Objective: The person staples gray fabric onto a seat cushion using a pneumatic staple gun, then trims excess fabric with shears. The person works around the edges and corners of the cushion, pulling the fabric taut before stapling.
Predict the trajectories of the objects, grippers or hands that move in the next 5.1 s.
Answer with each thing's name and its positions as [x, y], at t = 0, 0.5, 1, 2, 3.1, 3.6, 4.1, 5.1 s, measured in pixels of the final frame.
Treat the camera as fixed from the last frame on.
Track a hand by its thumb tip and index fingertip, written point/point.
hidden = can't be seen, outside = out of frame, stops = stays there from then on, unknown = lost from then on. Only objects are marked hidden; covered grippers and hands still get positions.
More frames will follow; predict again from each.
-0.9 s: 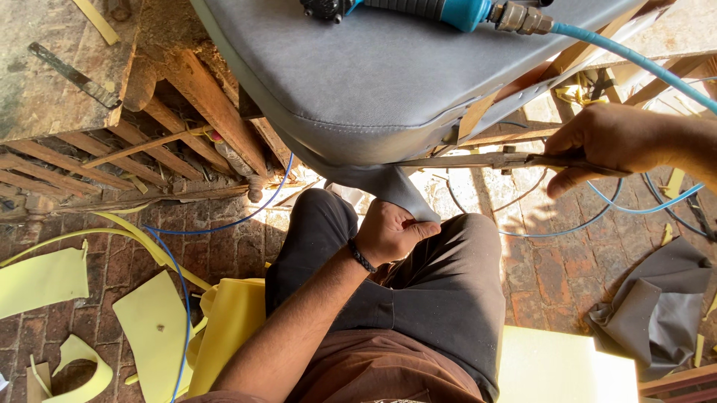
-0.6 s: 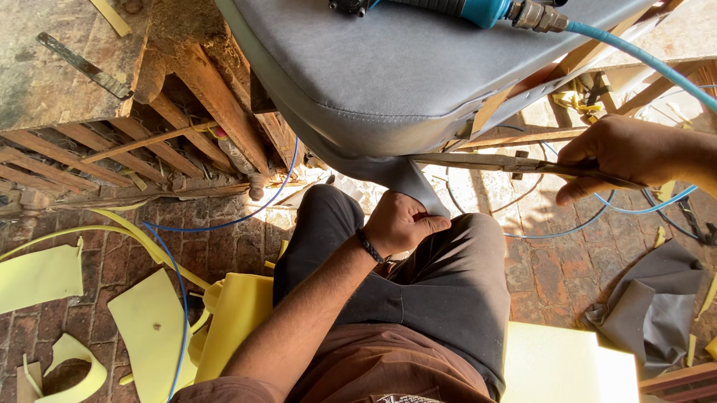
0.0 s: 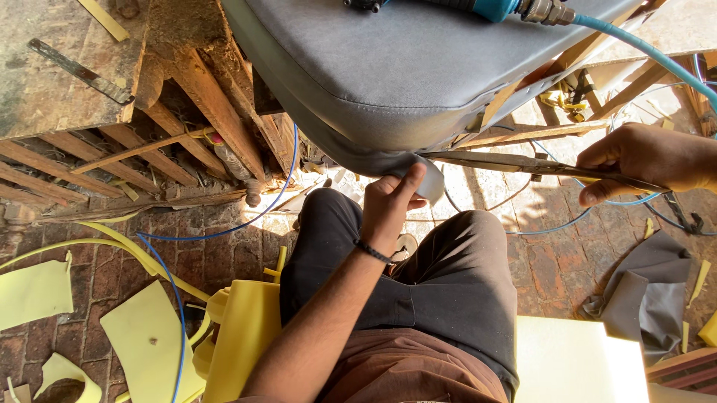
large metal shears: [536, 167] [526, 159] [463, 209] [454, 204] [388, 170] [345, 140] [449, 222] [558, 199]
gray upholstered seat cushion: [414, 54] [414, 54] [414, 54] [414, 54] [414, 54] [414, 54] [437, 3] [522, 45]
strip of gray fabric: [417, 175] [409, 172] [389, 184] [389, 179] [351, 135] [342, 139] [365, 151] [440, 146]
left hand: [417, 174]/[423, 188] [422, 174]/[417, 201] [415, 198]/[407, 217] [419, 223]/[420, 231] [360, 155]/[369, 158] [360, 160]/[361, 155] [395, 173]/[397, 173] [452, 149]/[449, 161]
right hand: [583, 207]/[599, 192] [570, 200]/[586, 186] [476, 256]/[503, 261] [462, 261]/[494, 279] [382, 207]/[409, 237] [338, 170]/[363, 195] [454, 268]/[479, 280] [582, 253]/[606, 257]

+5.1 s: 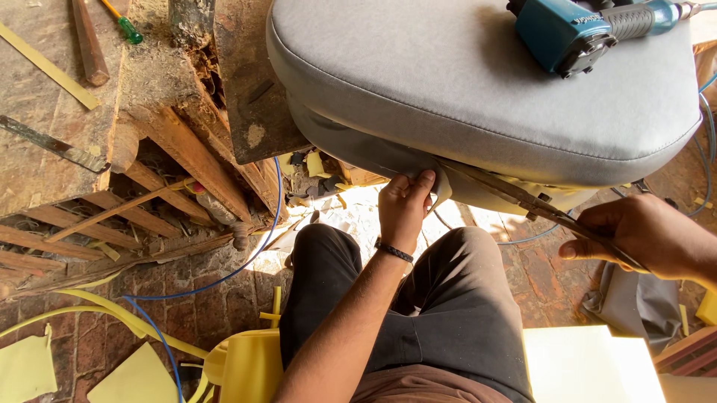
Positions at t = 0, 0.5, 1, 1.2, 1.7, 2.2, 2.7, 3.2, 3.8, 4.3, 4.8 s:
large metal shears: [538, 206] [506, 192] [468, 180] [445, 174] [389, 159] [403, 202] [444, 259] [472, 269] [450, 243] [453, 227] [457, 223]
gray upholstered seat cushion: [482, 84] [482, 84] [482, 84] [482, 84] [482, 84] [482, 84] [482, 84] [516, 76] [519, 70] stops
strip of gray fabric: [420, 170] [413, 167] [408, 174] [402, 178] [386, 184] [345, 187] hidden hidden hidden hidden hidden
left hand: [431, 172]/[430, 183] [429, 181]/[426, 191] [425, 194]/[427, 196] [424, 202]/[426, 202] [417, 216]/[417, 217] [371, 210]/[367, 212] [374, 173]/[331, 149] [432, 169]/[421, 162] [382, 158]/[366, 144] [377, 148]/[374, 149] [381, 153]/[377, 152]
right hand: [570, 255]/[592, 256] [528, 240]/[552, 239] [479, 223]/[504, 227] [454, 213]/[485, 223] [395, 192]/[427, 208] [408, 238]/[429, 254] [439, 301]/[449, 313] [470, 311]/[478, 320] [455, 285]/[474, 300] [454, 267]/[477, 287] [456, 266]/[477, 281]

